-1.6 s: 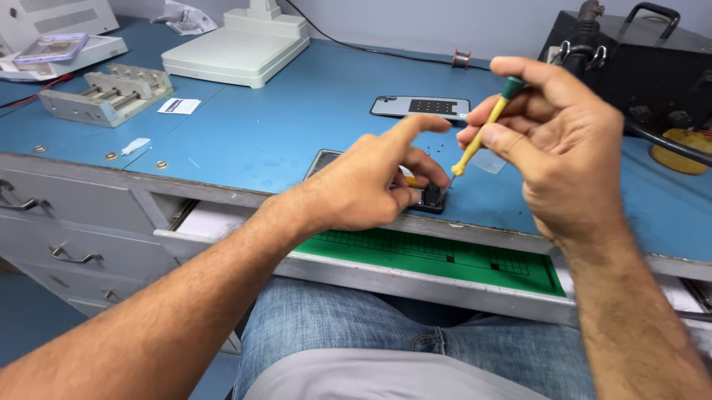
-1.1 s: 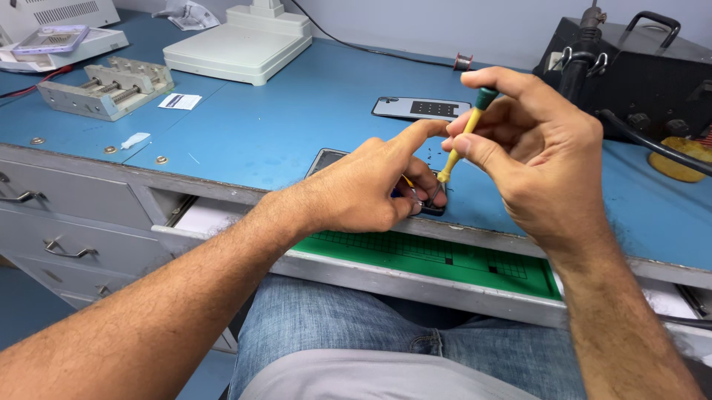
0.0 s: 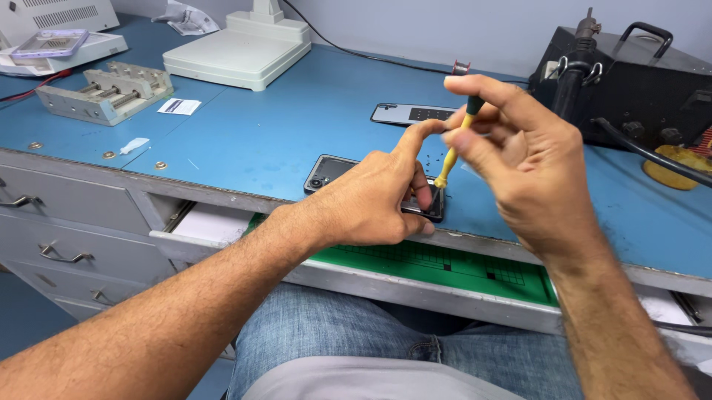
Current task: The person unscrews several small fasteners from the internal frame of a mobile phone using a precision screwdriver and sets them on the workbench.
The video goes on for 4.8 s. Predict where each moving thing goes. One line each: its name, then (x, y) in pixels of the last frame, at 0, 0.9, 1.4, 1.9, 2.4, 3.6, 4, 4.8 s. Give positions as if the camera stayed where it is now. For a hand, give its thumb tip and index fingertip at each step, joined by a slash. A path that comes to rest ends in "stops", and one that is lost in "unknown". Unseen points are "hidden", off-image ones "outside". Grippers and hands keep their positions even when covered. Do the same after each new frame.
yellow precision screwdriver with green cap: (455, 148) (462, 147) (465, 146) (469, 146) (468, 146) (536, 130) (508, 140) (475, 158)
left hand: (429, 230)/(442, 124) (429, 232)/(445, 126) (433, 219)/(445, 126) (437, 216)/(447, 123) (438, 218)/(444, 125) (431, 151)/(454, 80) (432, 178)/(453, 97) (439, 207)/(447, 110)
right hand: (454, 135)/(454, 84) (466, 142)/(467, 92) (468, 138)/(466, 91) (465, 148)/(462, 95) (463, 144)/(463, 90) (550, 124)/(587, 67) (520, 137)/(535, 72) (457, 156)/(468, 107)

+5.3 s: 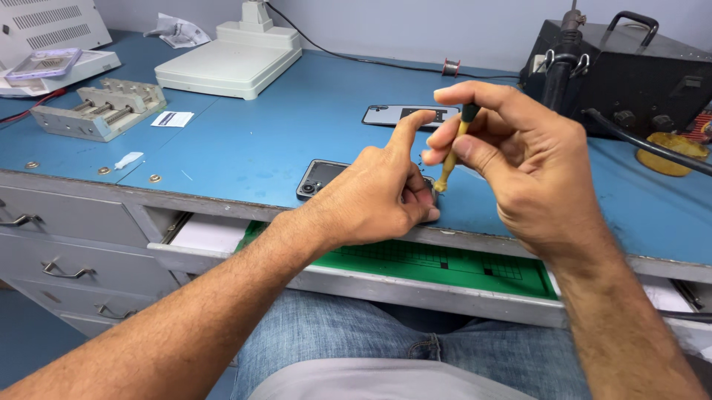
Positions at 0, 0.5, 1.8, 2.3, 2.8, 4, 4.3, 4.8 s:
yellow precision screwdriver with green cap: (452, 153) (456, 150) (524, 117) (545, 116) (544, 127) (423, 118) (423, 118) (413, 117)
opened black smartphone: (367, 190) (369, 190) (368, 192) (368, 192) (368, 192) (426, 202) stops
left hand: (423, 206)/(428, 111) (384, 196)/(386, 91) (422, 208)/(456, 153) (417, 221)/(454, 191) (413, 153)/(431, 124) (405, 224)/(384, 123) (401, 225)/(385, 122) (399, 228)/(381, 108)
right hand: (450, 143)/(441, 101) (457, 140)/(445, 95) (531, 112)/(573, 36) (556, 109)/(597, 45) (553, 120)/(592, 56) (424, 117)/(428, 58) (419, 115)/(423, 58) (401, 113)/(399, 66)

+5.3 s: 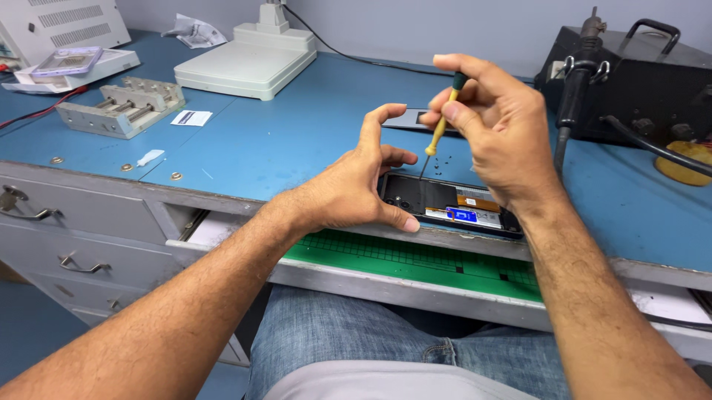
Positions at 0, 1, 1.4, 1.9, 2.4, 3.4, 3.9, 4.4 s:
yellow precision screwdriver with green cap: (442, 123) (448, 121) (448, 124) (449, 122) (474, 110) (534, 114) (479, 124) (456, 133)
left hand: (416, 231)/(399, 107) (417, 232)/(404, 113) (421, 231)/(409, 113) (420, 232)/(407, 113) (419, 230)/(407, 115) (426, 155)/(446, 122) (416, 141)/(431, 101) (417, 164)/(429, 116)
right hand: (439, 108)/(432, 67) (448, 114)/(444, 62) (440, 115)/(445, 64) (442, 112)/(443, 56) (480, 110)/(497, 43) (539, 114)/(576, 54) (487, 124)/(504, 60) (455, 132)/(462, 68)

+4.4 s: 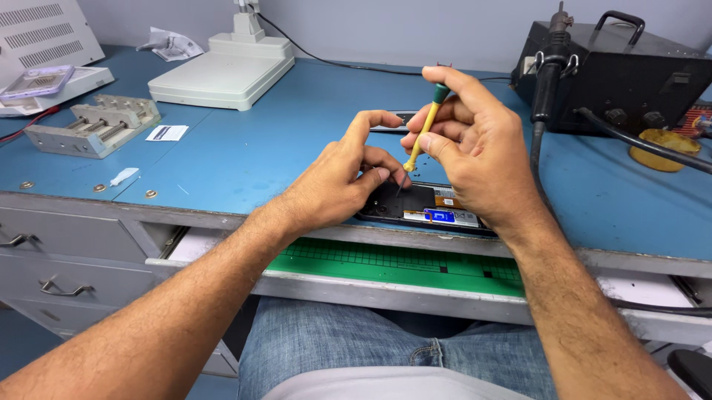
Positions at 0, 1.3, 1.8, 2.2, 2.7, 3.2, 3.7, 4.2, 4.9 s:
yellow precision screwdriver with green cap: (423, 136) (412, 135) (417, 135) (411, 135) (412, 138) (414, 133) (509, 91) (483, 115) (414, 142)
left hand: (388, 168)/(397, 120) (404, 186)/(396, 120) (404, 192)/(397, 125) (402, 193)/(395, 125) (396, 194)/(397, 122) (390, 192)/(392, 105) (400, 178)/(415, 116) (382, 134)/(382, 81) (388, 171)/(393, 118)
right hand: (422, 135)/(423, 71) (399, 138)/(395, 81) (412, 122)/(402, 72) (403, 129)/(400, 77) (402, 129)/(398, 76) (413, 126)/(409, 67) (522, 82)/(556, 14) (499, 102)/(515, 42) (417, 137)/(407, 82)

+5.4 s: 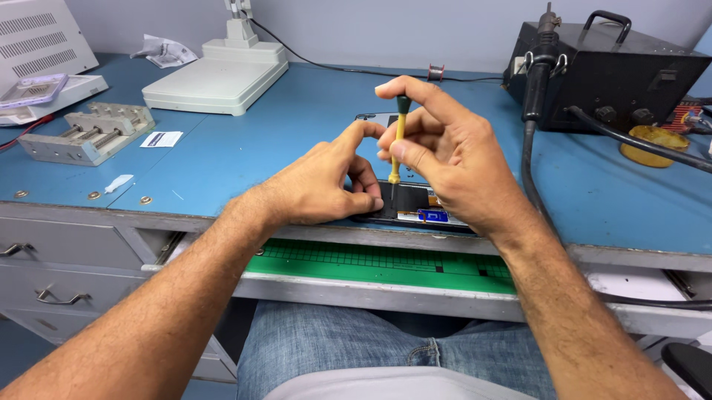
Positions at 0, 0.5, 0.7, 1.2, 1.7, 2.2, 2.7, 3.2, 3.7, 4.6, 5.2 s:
yellow precision screwdriver with green cap: (398, 147) (407, 144) (405, 144) (408, 144) (399, 146) (401, 145) (399, 142) (515, 97) (437, 134) (395, 160) (394, 157)
left hand: (375, 201)/(385, 140) (350, 152)/(351, 130) (374, 200)/(379, 157) (351, 168)/(352, 149) (261, 140)/(257, 122) (348, 172)/(359, 141) (387, 200)/(393, 125) (398, 166)/(410, 112) (379, 168)/(386, 116) (395, 210)/(393, 132) (403, 217)/(392, 129)
right hand: (389, 148)/(382, 93) (390, 149)/(391, 89) (395, 152)/(395, 94) (395, 148)/(393, 90) (396, 145)/(389, 94) (393, 141)/(391, 91) (394, 142)/(392, 84) (521, 87)/(555, 25) (446, 124)/(450, 67) (381, 158)/(378, 104) (382, 150)/(376, 97)

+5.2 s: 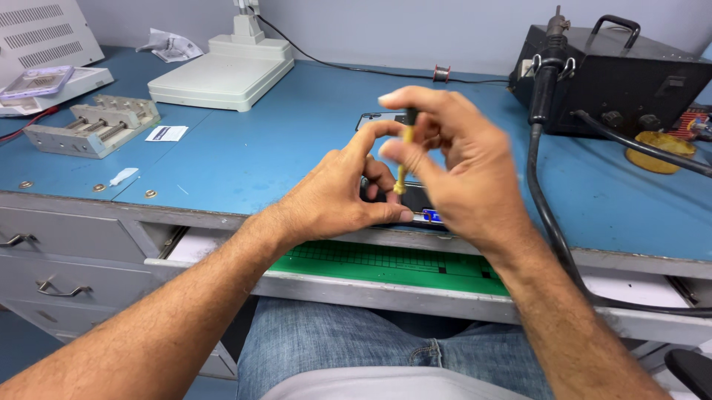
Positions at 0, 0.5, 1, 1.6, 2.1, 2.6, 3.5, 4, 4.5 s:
yellow precision screwdriver with green cap: (404, 158) (415, 152) (416, 154) (435, 135) (545, 106) (414, 125) (379, 125) (372, 121) (372, 123)
left hand: (410, 218)/(401, 129) (394, 212)/(407, 132) (400, 214)/(409, 134) (396, 215)/(408, 138) (413, 160)/(428, 94) (351, 154)/(357, 100) (361, 174)/(356, 106) (362, 177)/(347, 105) (367, 178)/(352, 110)
right hand: (392, 150)/(388, 97) (404, 148)/(401, 93) (404, 148)/(398, 91) (443, 135)/(454, 59) (550, 104)/(597, 40) (419, 117)/(430, 61) (355, 119)/(356, 80) (366, 114)/(347, 67) (365, 113)/(348, 72)

